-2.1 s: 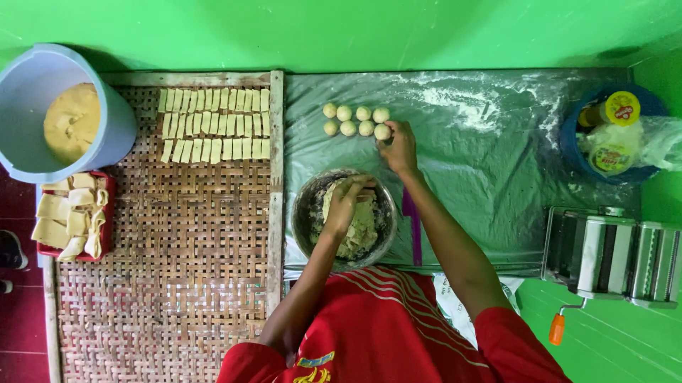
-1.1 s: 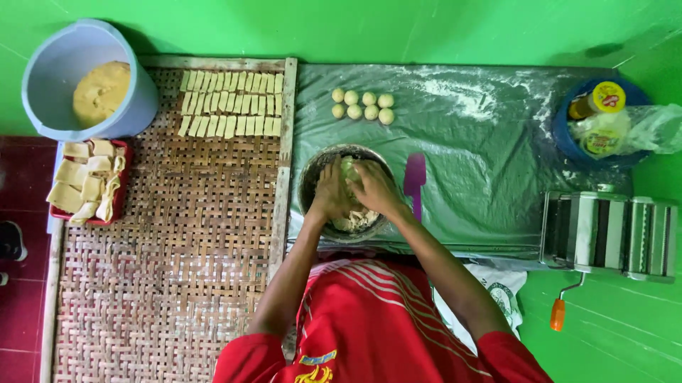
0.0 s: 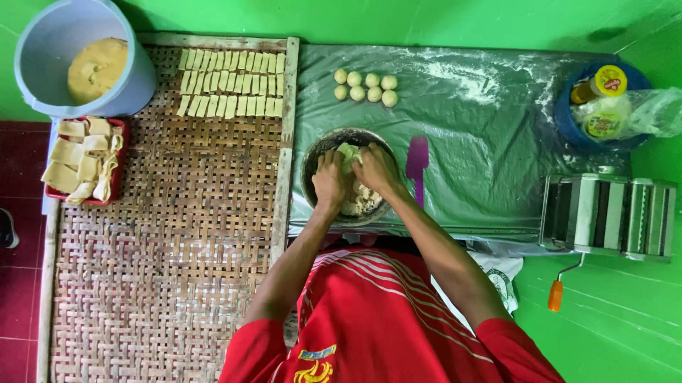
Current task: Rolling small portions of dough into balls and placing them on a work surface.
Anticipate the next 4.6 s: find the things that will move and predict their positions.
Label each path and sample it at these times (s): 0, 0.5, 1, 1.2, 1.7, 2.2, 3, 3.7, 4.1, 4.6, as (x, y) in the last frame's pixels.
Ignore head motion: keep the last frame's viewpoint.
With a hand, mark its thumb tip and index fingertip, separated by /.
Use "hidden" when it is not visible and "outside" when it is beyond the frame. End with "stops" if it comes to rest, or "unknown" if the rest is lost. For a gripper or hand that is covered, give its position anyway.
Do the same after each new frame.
large lump of dough: (354, 178) (354, 171) (362, 162) (362, 163) (364, 166) stops
left hand: (350, 177)/(343, 161) (354, 166)/(342, 152) stops
right hand: (353, 166)/(362, 157) (370, 166)/(368, 145) (354, 206)/(371, 180) (350, 208)/(372, 181) (357, 205)/(368, 182) (364, 195)/(369, 182) (371, 207)/(374, 198) (361, 201)/(374, 193) (365, 195)/(368, 196) (370, 205)/(379, 200)

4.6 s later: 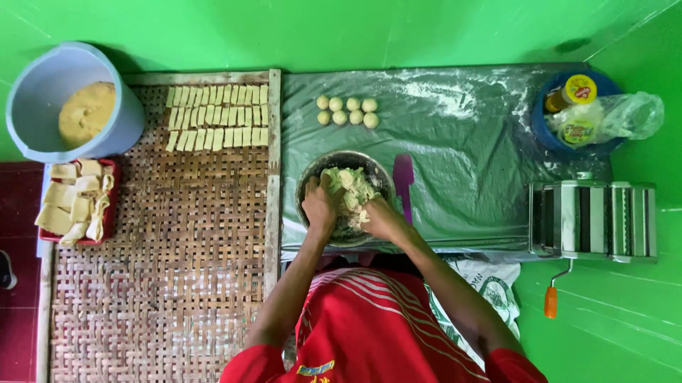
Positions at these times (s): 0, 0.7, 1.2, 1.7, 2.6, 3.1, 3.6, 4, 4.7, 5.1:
round dough ball: hidden (368, 189) (360, 184) (355, 191) (357, 193) (342, 187) (377, 193) (355, 196) (359, 195) (378, 197)
left hand: (344, 192)/(330, 181) (328, 192)/(323, 182) (365, 193)/(354, 182) (363, 211)/(335, 149) (362, 178)/(367, 178) (324, 164)/(353, 173) (368, 195)/(375, 177) (339, 164)/(343, 145) (339, 166)/(343, 127) (372, 200)/(366, 149)
right hand: (361, 226)/(370, 220) (369, 198)/(366, 175) (365, 194)/(371, 175) (360, 187)/(358, 171) (364, 196)/(351, 179) (364, 195)/(366, 184) (381, 169)/(370, 163) (349, 194)/(354, 160) (366, 191)/(367, 155) (395, 159)/(391, 132)

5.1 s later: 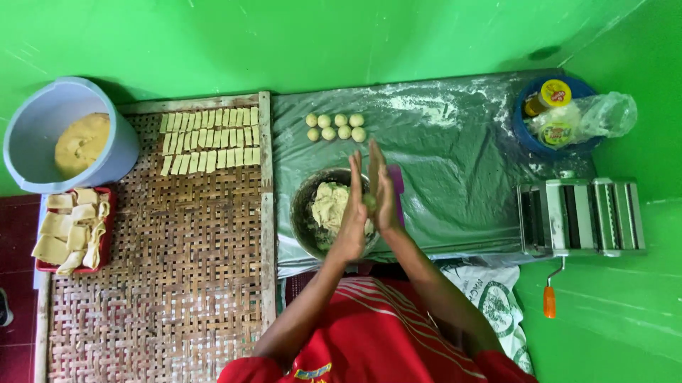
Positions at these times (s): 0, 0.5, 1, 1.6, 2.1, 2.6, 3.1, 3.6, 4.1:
round dough ball: (369, 202) (379, 203) (370, 209) (369, 200) (364, 196) (371, 195) (350, 169) (366, 188) (361, 190)
left hand: (361, 204)/(353, 156) (372, 188)/(374, 149) (355, 188)/(358, 156) (361, 178)/(363, 152) (356, 175)/(351, 147) (365, 160)/(363, 138) (367, 165)/(360, 160) (355, 163)/(371, 150) (341, 144)/(352, 129)
right hand: (382, 164)/(378, 139) (386, 184)/(378, 153) (377, 170)/(374, 155) (373, 185)/(372, 164) (370, 186)/(370, 160) (394, 163)/(391, 136) (401, 157)/(402, 146) (367, 155)/(364, 140) (368, 169)/(366, 152)

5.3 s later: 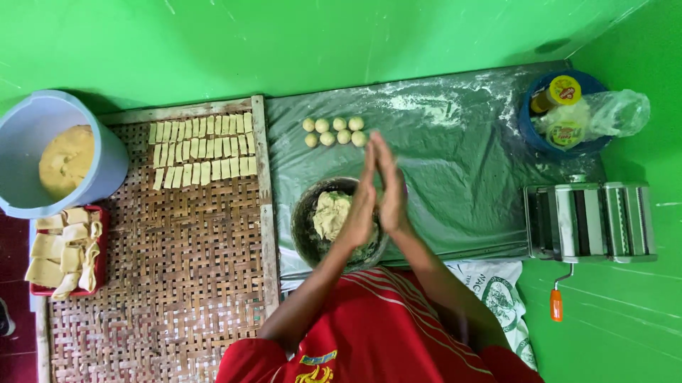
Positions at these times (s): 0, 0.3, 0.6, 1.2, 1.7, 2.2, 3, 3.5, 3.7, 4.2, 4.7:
round dough ball: (377, 198) (355, 192) (383, 201) (357, 199) (342, 194) (359, 198) (347, 197) (341, 195) (379, 192) (380, 198) (382, 183)
left hand: (353, 181)/(357, 143) (335, 151)/(342, 126) (377, 180)/(365, 149) (355, 183)/(347, 164) (340, 176)/(335, 162) (354, 176)/(361, 163) (314, 162)/(322, 137) (306, 152)/(314, 125) (361, 174)/(371, 148) (357, 172)/(361, 151) (375, 169)/(372, 170)
right hand: (392, 169)/(377, 138) (368, 188)/(362, 160) (391, 164)/(381, 138) (371, 176)/(369, 181) (356, 189)/(355, 189) (368, 170)/(369, 159) (349, 195)/(342, 156) (349, 195)/(340, 153) (408, 148)/(388, 115) (390, 176)/(382, 137) (392, 162)/(390, 128)

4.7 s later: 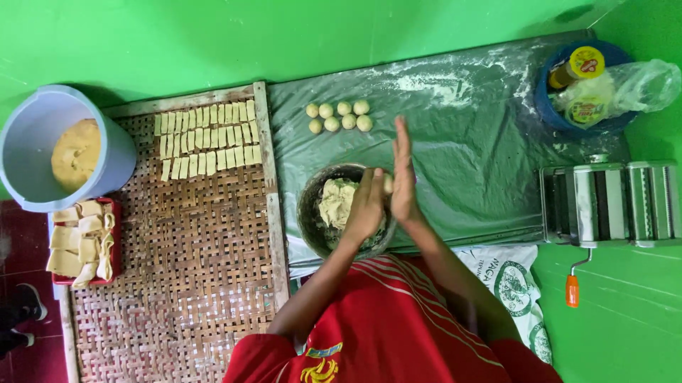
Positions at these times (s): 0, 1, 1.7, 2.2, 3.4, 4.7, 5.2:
round dough ball: (387, 184) (311, 137) (316, 143) stops
small dough portion: hidden hidden hidden hidden (377, 175) (357, 212) (361, 205)
large lump of dough: (341, 204) (337, 199) (335, 207) (342, 211) (350, 248) stops
left hand: (381, 165)/(378, 164) (320, 148)/(309, 138) (301, 147)/(301, 144) (339, 185)/(343, 172) (344, 174)/(351, 163) (350, 187)/(356, 160) (345, 179)/(342, 151)
right hand: (398, 158)/(397, 120) (352, 212)/(353, 185) (341, 209)/(348, 186) (353, 199)/(355, 183) (391, 179)/(381, 166) (390, 176)/(391, 149) (365, 209)/(363, 170)

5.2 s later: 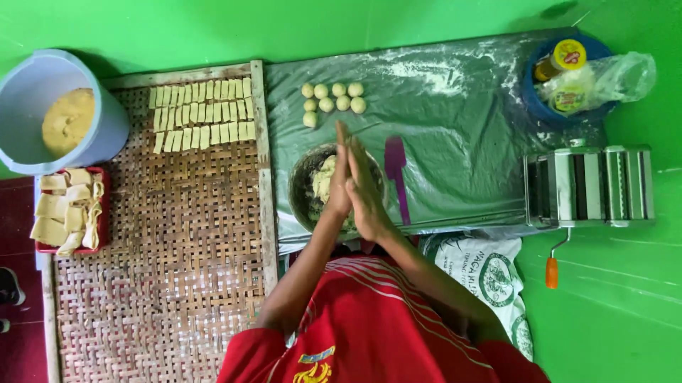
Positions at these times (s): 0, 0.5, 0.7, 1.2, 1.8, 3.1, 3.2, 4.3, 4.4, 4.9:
small dough portion: (350, 176) (353, 176) (340, 177) (337, 181) (344, 173) (341, 173) (346, 175) (345, 170) (350, 177) (359, 184)
left hand: (335, 149)/(333, 124) (341, 159)/(341, 158) (330, 163)/(332, 164) (332, 172)/(338, 168) (344, 166)/(342, 154) (345, 163)/(349, 162) (341, 158)/(354, 156) (328, 148)/(362, 159) (333, 151)/(365, 161) (351, 145)/(373, 150)
right hand: (353, 177)/(353, 140) (350, 155)/(352, 132) (351, 160)/(343, 149) (354, 196)/(348, 173) (353, 193)/(354, 171) (362, 188)/(355, 182) (360, 178)/(351, 170) (346, 177)/(350, 156) (343, 175)/(343, 156) (362, 166)/(356, 148)

